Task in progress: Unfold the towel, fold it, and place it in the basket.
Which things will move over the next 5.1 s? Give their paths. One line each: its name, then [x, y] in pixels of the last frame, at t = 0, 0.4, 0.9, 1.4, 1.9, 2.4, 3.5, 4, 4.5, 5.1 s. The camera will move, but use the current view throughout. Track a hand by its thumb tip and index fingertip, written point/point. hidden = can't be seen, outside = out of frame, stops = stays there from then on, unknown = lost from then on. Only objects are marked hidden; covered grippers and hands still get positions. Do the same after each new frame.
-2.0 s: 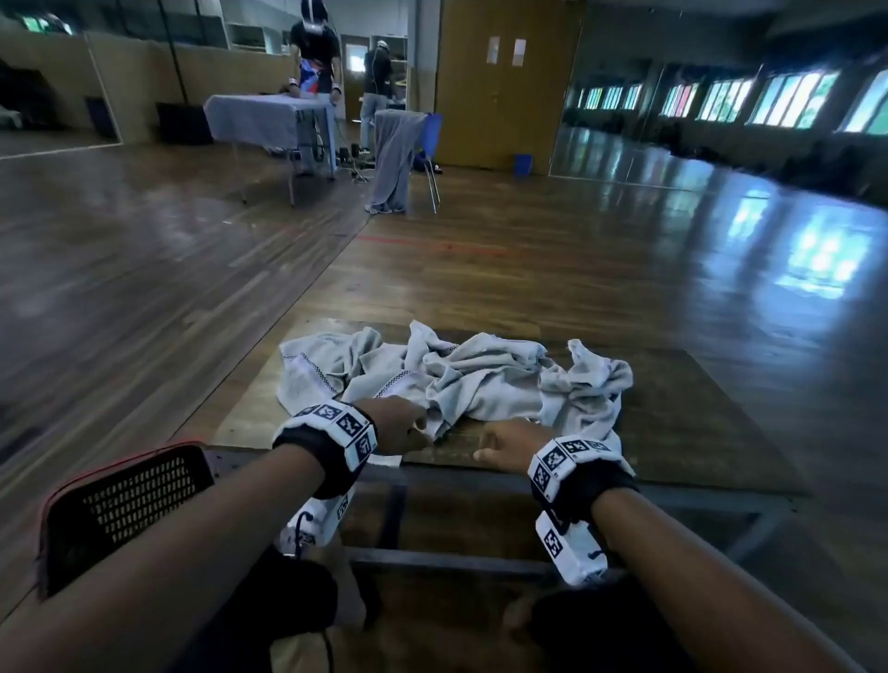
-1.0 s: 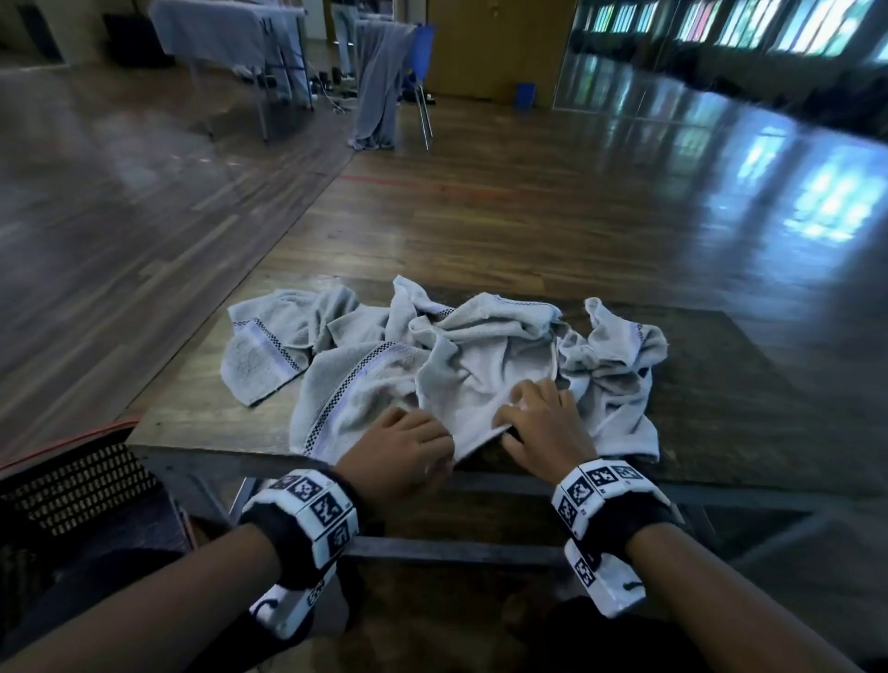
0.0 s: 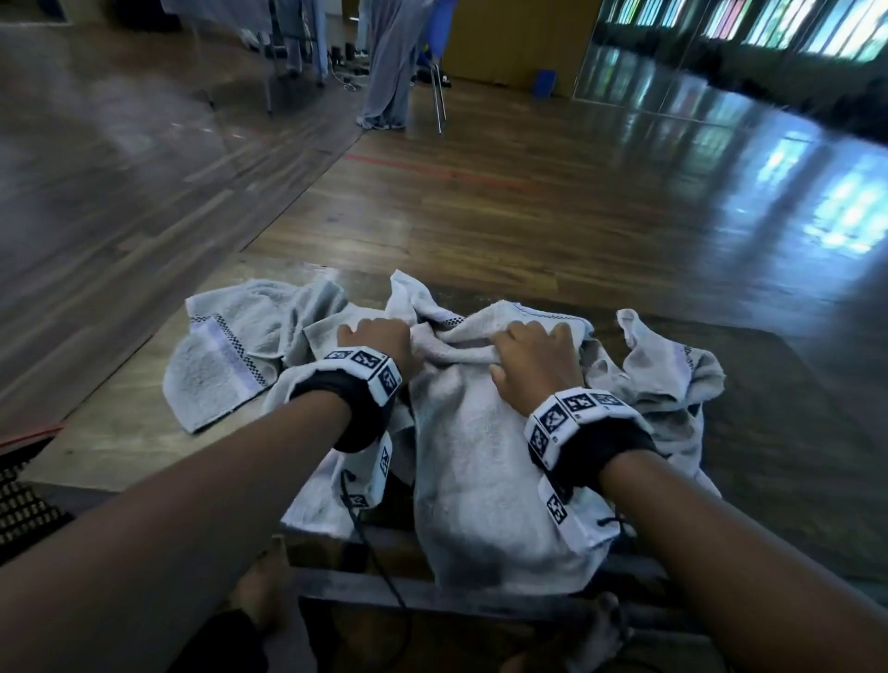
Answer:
grey towel with checkered stripe: [479, 437] [490, 463] [479, 486] [470, 470] [479, 431] [592, 319] outside hidden [598, 512] [486, 477]
left hand: [413, 347]/[393, 346] [434, 396]/[417, 406] [414, 584]/[380, 580] [419, 342]/[418, 334] [417, 252]/[410, 255] unknown
right hand: [492, 360]/[494, 344] [510, 402]/[507, 359] [497, 530]/[510, 532] [488, 334]/[469, 314] [564, 294]/[561, 286] unknown

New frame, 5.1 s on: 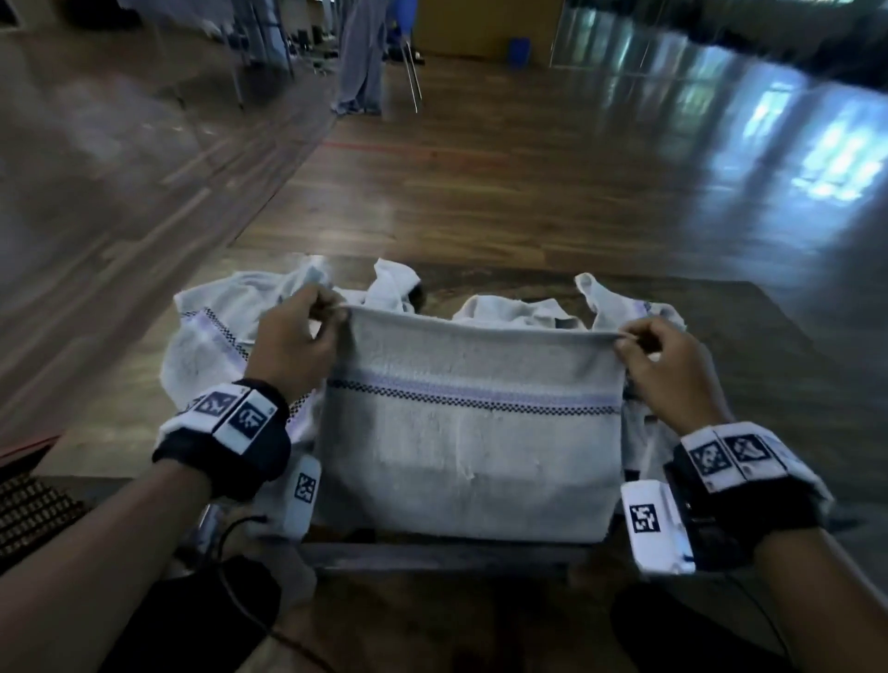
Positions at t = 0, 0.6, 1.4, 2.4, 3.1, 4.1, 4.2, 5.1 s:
grey towel with checkered stripe: [472, 430] [459, 431] [470, 425] [534, 590] [581, 259] [478, 453] stops
left hand: [339, 310]/[339, 310] [372, 318]/[360, 316] [385, 309]/[380, 313] [210, 397]/[251, 356] [140, 30]/[150, 37] [363, 395]/[366, 382] [362, 396]/[362, 387] [320, 395]/[325, 369]
right hand: [618, 340]/[616, 341] [548, 355]/[549, 364] [589, 324]/[579, 323] outside outside [592, 370]/[591, 370] [580, 372]/[579, 373] [630, 409]/[622, 397]

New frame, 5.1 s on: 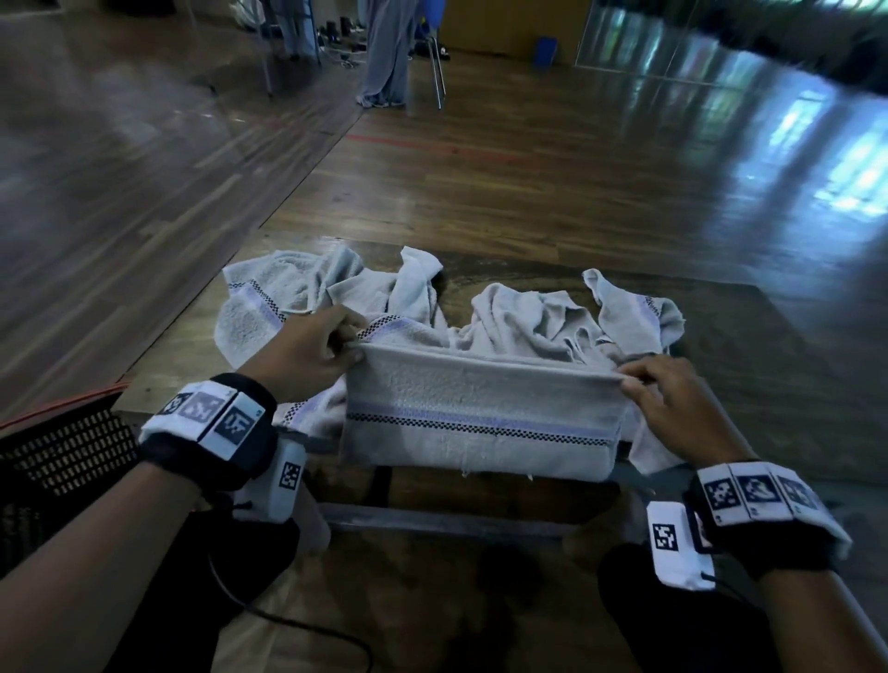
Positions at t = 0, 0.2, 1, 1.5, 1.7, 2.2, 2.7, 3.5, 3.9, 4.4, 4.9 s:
grey towel with checkered stripe: [483, 413] [484, 442] [510, 294] [487, 387] [491, 383] [484, 383] [481, 386] [487, 395] [466, 375] [475, 395] [486, 396]
left hand: [357, 353]/[361, 331] [349, 408]/[359, 395] [340, 304]/[352, 300] [367, 445]/[360, 430] [409, 425]/[399, 424] [437, 382]/[433, 349] [372, 398]/[350, 351] [365, 417]/[344, 425] [353, 385]/[338, 379] [405, 392]/[401, 379] [511, 482]/[517, 459]
right hand: [623, 382]/[617, 372] [638, 444]/[633, 432] [689, 348]/[677, 331] [617, 472]/[607, 454] [606, 448]/[596, 436] [460, 396]/[455, 355] [568, 413]/[597, 377] [377, 325]/[379, 312] [381, 287]/[378, 284] [496, 304]/[489, 313] [556, 367]/[557, 362]

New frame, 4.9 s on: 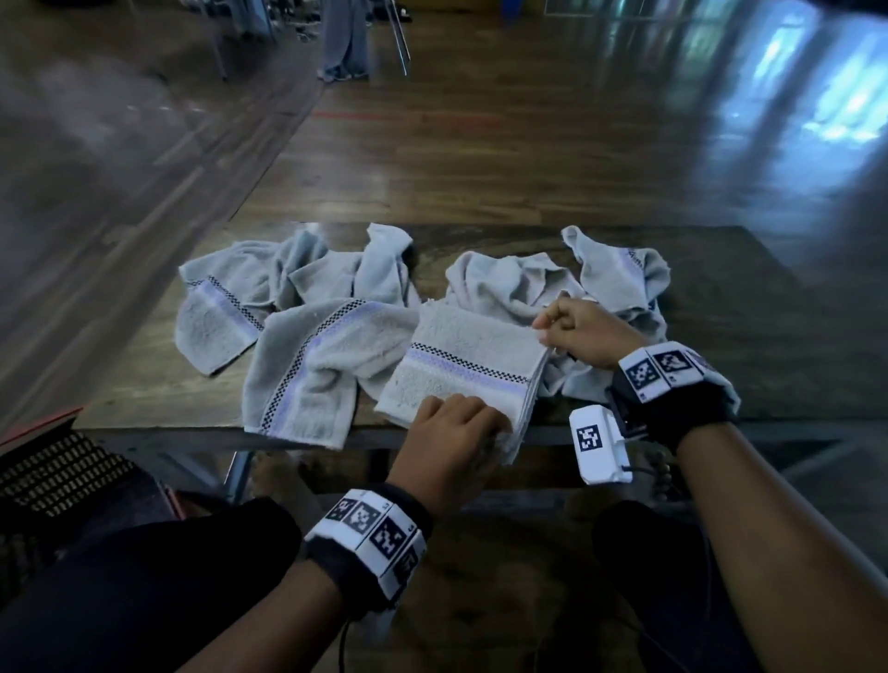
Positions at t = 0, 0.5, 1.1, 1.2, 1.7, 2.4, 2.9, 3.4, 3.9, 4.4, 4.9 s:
left hand: [497, 459]/[501, 435] [494, 465]/[496, 443] [469, 337]/[466, 297] [473, 334]/[461, 259] [467, 337]/[446, 333] [417, 329]/[392, 332] [413, 323]/[401, 318] [408, 319]/[415, 323] [440, 374]/[434, 333] [384, 361]/[380, 348] [418, 381]/[388, 402]
right hand: [537, 333]/[537, 329] [533, 333]/[534, 327] [520, 337]/[529, 328] [516, 336]/[521, 317] [536, 399]/[534, 377] [506, 325]/[514, 304] [501, 328]/[506, 332] [506, 318]/[509, 317] [466, 366]/[486, 326] [539, 359]/[544, 340] [501, 364]/[520, 389]

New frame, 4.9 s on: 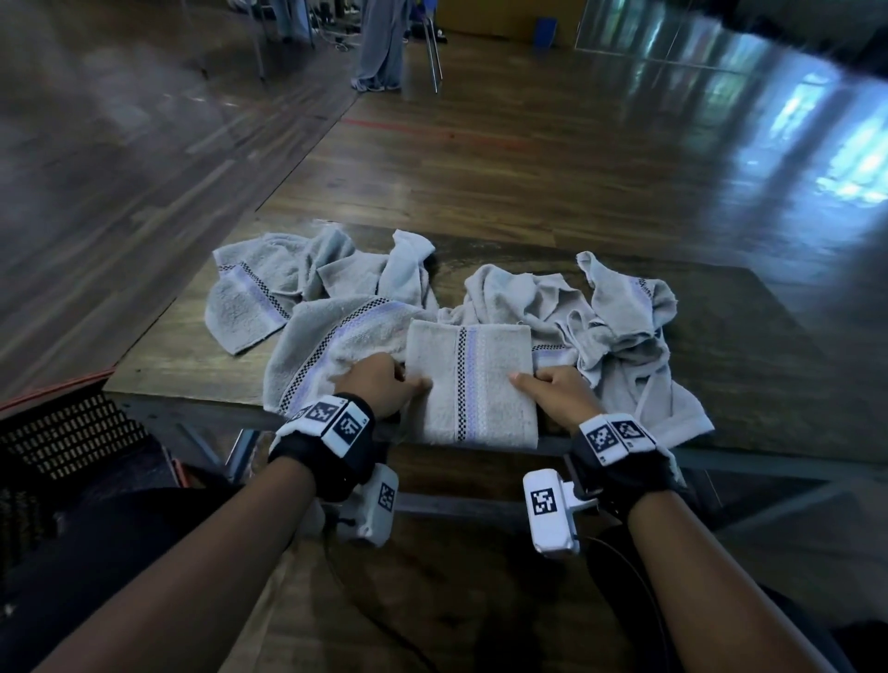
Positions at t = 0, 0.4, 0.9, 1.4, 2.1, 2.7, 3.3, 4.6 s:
grey towel with checkered stripe: [470, 384] [472, 399] [473, 534] [135, 363] [8, 525] [120, 494] [120, 486] [91, 483]
left hand: [431, 380]/[400, 397] [431, 384]/[421, 394] [408, 530]/[413, 502] outside outside [60, 507]/[59, 515] [75, 486]/[52, 476] outside
right hand: [511, 373]/[526, 398] [513, 388]/[513, 386] [538, 537]/[528, 496] [307, 304]/[288, 279] [67, 467]/[65, 472] [143, 468]/[156, 461] [141, 462]/[153, 436] [50, 346]/[133, 357]

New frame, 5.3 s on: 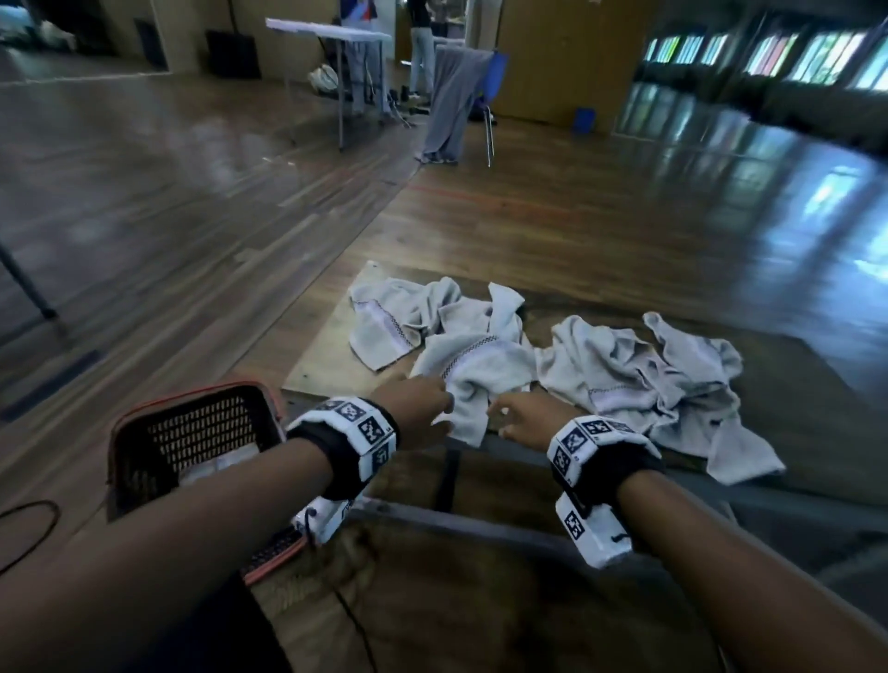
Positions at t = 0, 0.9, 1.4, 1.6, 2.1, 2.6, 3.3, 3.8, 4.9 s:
grey towel with checkered stripe: [472, 358] [484, 364] [504, 378] [530, 366] [584, 140] [611, 31] [541, 219] [502, 377] [501, 370]
left hand: [452, 423]/[449, 406] [463, 410]/[459, 410] [416, 324]/[417, 326] [411, 299]/[410, 304] outside unknown
right hand: [501, 430]/[489, 412] [503, 446]/[502, 435] [608, 426]/[609, 423] [655, 375]/[653, 376] outside unknown

